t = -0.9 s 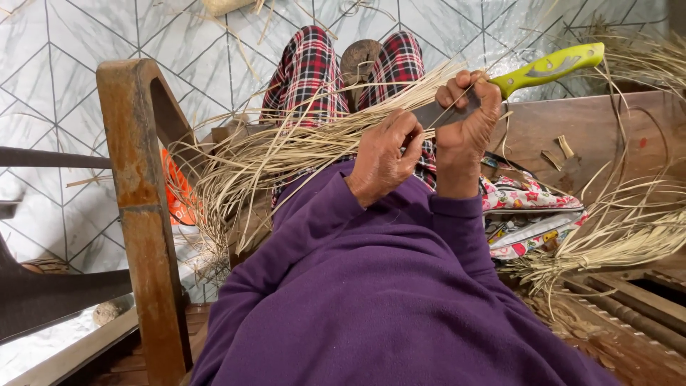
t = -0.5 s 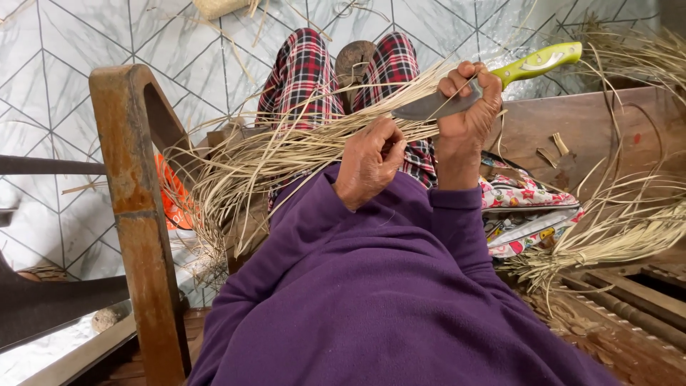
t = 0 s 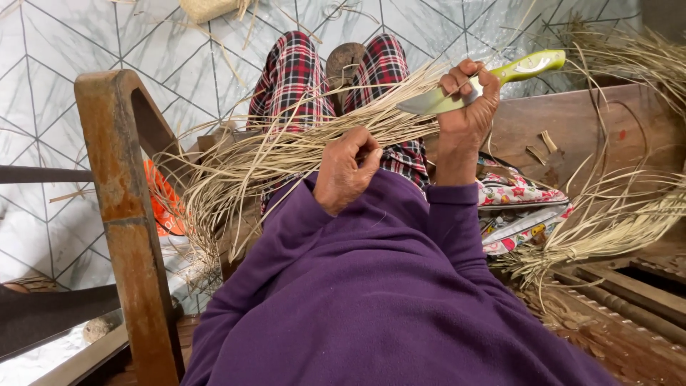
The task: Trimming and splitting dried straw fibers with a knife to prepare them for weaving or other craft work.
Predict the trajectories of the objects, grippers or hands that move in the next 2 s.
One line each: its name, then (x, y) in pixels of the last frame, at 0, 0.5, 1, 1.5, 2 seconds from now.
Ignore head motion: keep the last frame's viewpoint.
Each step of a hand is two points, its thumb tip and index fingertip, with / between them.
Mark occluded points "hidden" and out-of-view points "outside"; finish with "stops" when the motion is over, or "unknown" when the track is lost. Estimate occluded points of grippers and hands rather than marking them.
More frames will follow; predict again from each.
knife with lime-green handle: (482, 83) (501, 102) (440, 98) (485, 86) (397, 91)
single thin straw strand: (420, 118) (382, 117) (383, 111) (393, 105) (359, 98)
left hand: (378, 150)/(373, 160) (374, 119)/(374, 123) (382, 116)/(381, 118) (366, 121)/(361, 130) (362, 111)/(359, 112)
right hand: (479, 72)/(482, 70) (495, 86)/(470, 95) (394, 103)/(403, 99) (452, 77)/(450, 84) (366, 98)/(360, 99)

